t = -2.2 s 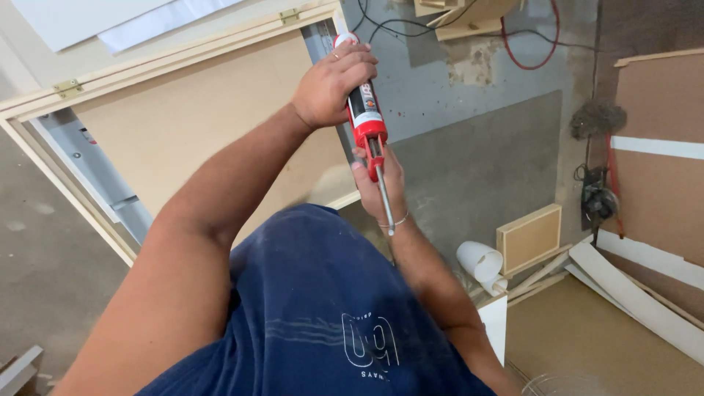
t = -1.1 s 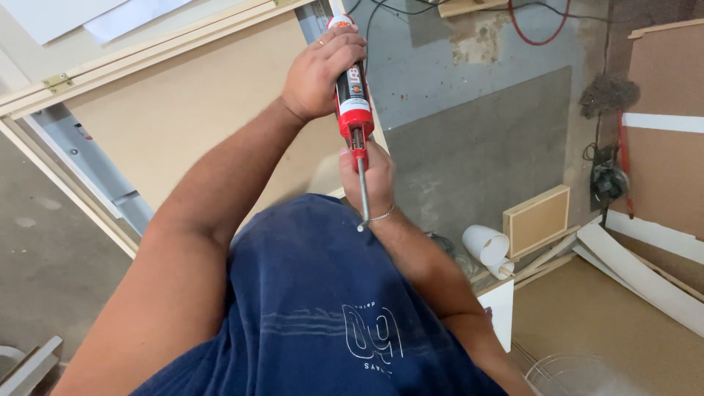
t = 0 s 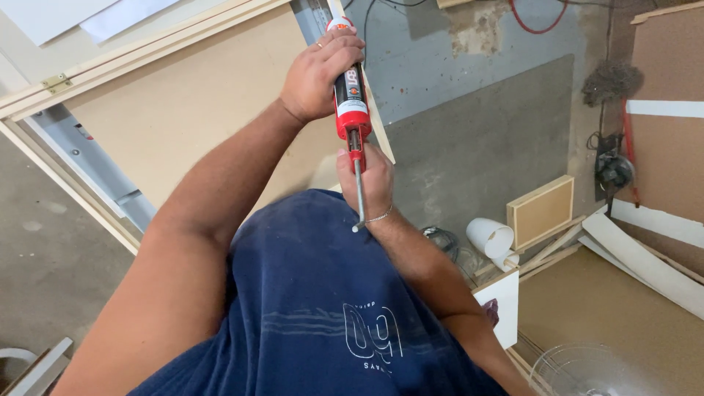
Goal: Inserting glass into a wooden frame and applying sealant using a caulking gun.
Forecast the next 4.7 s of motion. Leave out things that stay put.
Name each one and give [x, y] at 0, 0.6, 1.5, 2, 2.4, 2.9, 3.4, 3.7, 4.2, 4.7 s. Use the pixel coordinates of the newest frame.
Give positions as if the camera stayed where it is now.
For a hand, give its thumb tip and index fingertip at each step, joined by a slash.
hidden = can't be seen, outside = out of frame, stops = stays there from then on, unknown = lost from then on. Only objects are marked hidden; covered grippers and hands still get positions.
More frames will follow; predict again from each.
red caulking gun with sealant tube: [352, 111] [354, 114] [359, 122] [361, 127] [362, 131] [364, 136] [367, 141] [369, 144] [371, 149] [373, 154]
left hand: [357, 69]/[362, 60] [360, 73]/[363, 65] [363, 81]/[367, 74] [366, 87]/[369, 79] [368, 91]/[371, 83] [369, 95]/[372, 89] [372, 102]/[374, 94] [375, 104]/[376, 97] [375, 109]/[377, 103] [378, 115]/[380, 108]
right hand: [344, 153]/[355, 167] [346, 156]/[357, 172] [350, 164]/[360, 178] [353, 168]/[363, 185] [354, 171]/[364, 186] [356, 175]/[364, 188] [357, 180]/[361, 190] [359, 182]/[362, 189] [361, 187]/[367, 200] [364, 192]/[369, 202]

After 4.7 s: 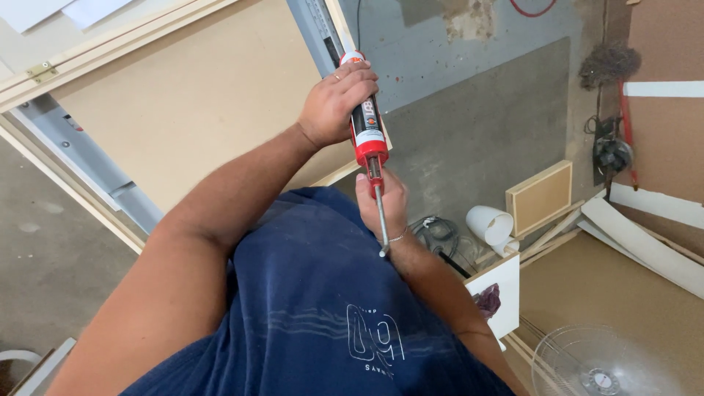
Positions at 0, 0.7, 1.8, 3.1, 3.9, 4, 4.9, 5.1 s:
red caulking gun with sealant tube: [370, 139] [373, 146] [376, 154] [380, 163] [383, 171] [383, 172] [386, 178] [386, 179]
left hand: [373, 97]/[375, 91] [377, 106]/[380, 100] [380, 117]/[383, 107] [383, 127]/[388, 118] [385, 135]/[390, 126] [387, 136]/[391, 127] [389, 143]/[394, 136] [389, 144]/[394, 137]
right hand: [362, 177]/[367, 188] [364, 184]/[371, 196] [369, 192]/[375, 203] [371, 199]/[379, 214] [374, 206]/[381, 221] [375, 207]/[381, 221] [377, 213]/[384, 226] [377, 215]/[384, 227]

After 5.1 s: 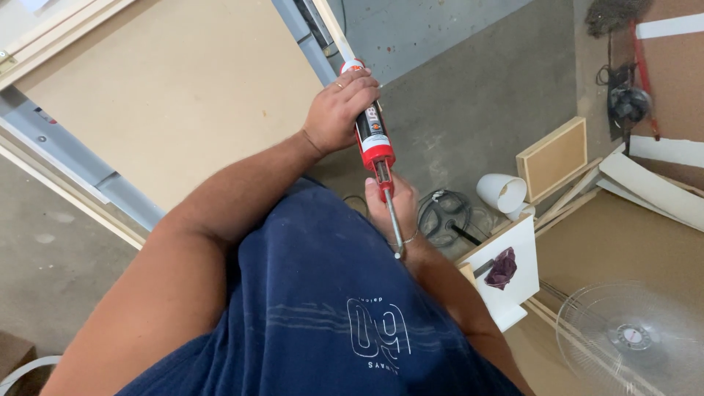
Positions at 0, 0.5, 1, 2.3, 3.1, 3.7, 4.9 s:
red caulking gun with sealant tube: [375, 143] [378, 147] [380, 151] [388, 161] [392, 167] [394, 169] [401, 178]
left hand: [375, 105]/[379, 96] [377, 110]/[381, 100] [380, 116]/[384, 105] [388, 123]/[392, 116] [393, 130]/[396, 125] [394, 133]/[398, 128] [403, 145]/[404, 137]
right hand: [371, 182]/[379, 194] [373, 186]/[379, 198] [375, 190]/[381, 199] [381, 196]/[389, 209] [386, 201]/[396, 216] [388, 203]/[398, 216] [396, 213]/[399, 227]

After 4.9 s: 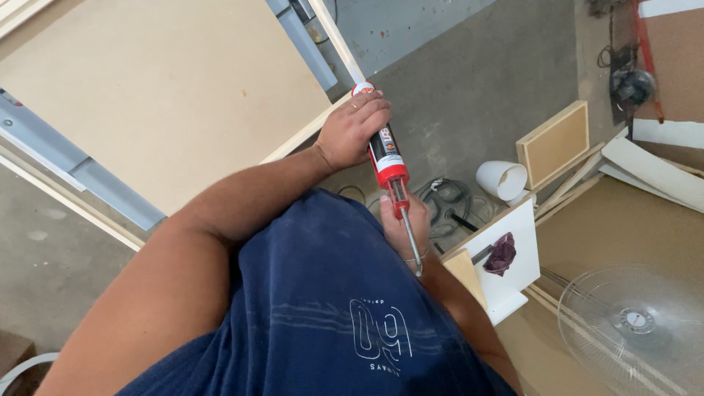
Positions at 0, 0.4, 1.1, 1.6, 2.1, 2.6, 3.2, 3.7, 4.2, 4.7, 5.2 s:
red caulking gun with sealant tube: [388, 162] [392, 165] [395, 171] [397, 173] [399, 175] [400, 177] [402, 178] [404, 157] [391, 98] [389, 92] [211, 144]
left hand: [389, 127]/[390, 118] [392, 132]/[393, 122] [396, 136]/[395, 128] [397, 140]/[398, 132] [400, 142]/[400, 134] [401, 145]/[402, 136] [403, 147]/[404, 137] [402, 129]/[402, 118] [401, 107]/[386, 77] [379, 106]/[354, 74] [151, 127]/[145, 123]
right hand: [384, 198]/[389, 212] [385, 200]/[392, 215] [388, 204]/[396, 219] [390, 207]/[398, 223] [392, 210]/[400, 226] [394, 211]/[402, 226] [396, 212]/[402, 230] [405, 198]/[420, 211] [418, 130]/[442, 116] [441, 133]/[424, 110] [257, 179]/[236, 168]

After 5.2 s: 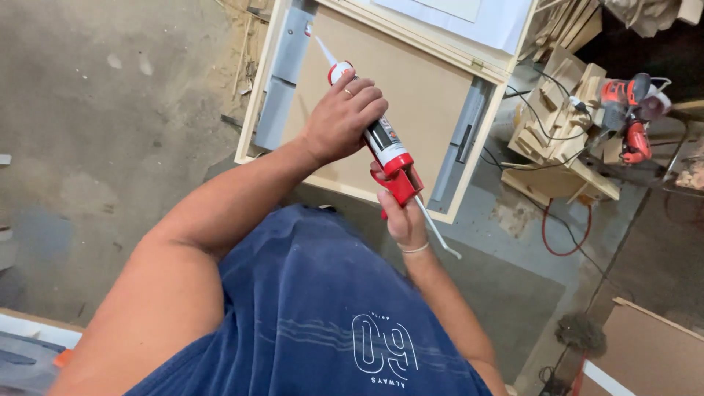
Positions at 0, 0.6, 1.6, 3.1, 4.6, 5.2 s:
red caulking gun with sealant tube: [389, 152] [334, 106] [325, 91] [331, 88] [324, 105] [322, 111]
left hand: [377, 114]/[380, 110] [326, 68]/[329, 62] [318, 59]/[324, 50] [318, 57]/[325, 47] [313, 76]/[319, 66] [312, 84]/[318, 73]
right hand: [383, 192]/[377, 175] [324, 136]/[319, 127] [311, 115]/[305, 122] [321, 114]/[310, 128] [313, 132]/[303, 145] [312, 141]/[304, 153]

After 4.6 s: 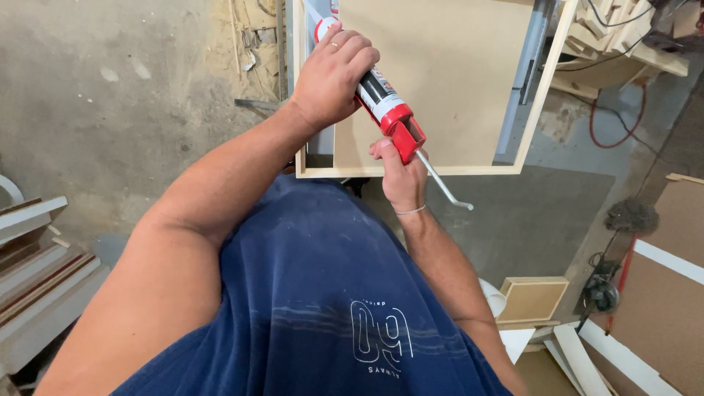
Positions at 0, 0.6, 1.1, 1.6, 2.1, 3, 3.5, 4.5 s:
red caulking gun with sealant tube: [387, 107] [386, 113] [386, 119] [384, 123] [386, 131] [383, 143] [382, 152] [381, 160]
left hand: [365, 73]/[371, 61] [366, 82]/[371, 70] [364, 88]/[371, 76] [363, 93]/[370, 81] [364, 101]/[370, 88] [366, 116]/[369, 103] [362, 126]/[368, 112] [361, 134]/[369, 120]
right hand: [385, 143]/[377, 157] [385, 151]/[377, 163] [385, 157]/[377, 169] [384, 160]/[376, 171] [385, 168]/[378, 179] [384, 180]/[378, 192] [382, 187]/[375, 198] [379, 193]/[377, 210]

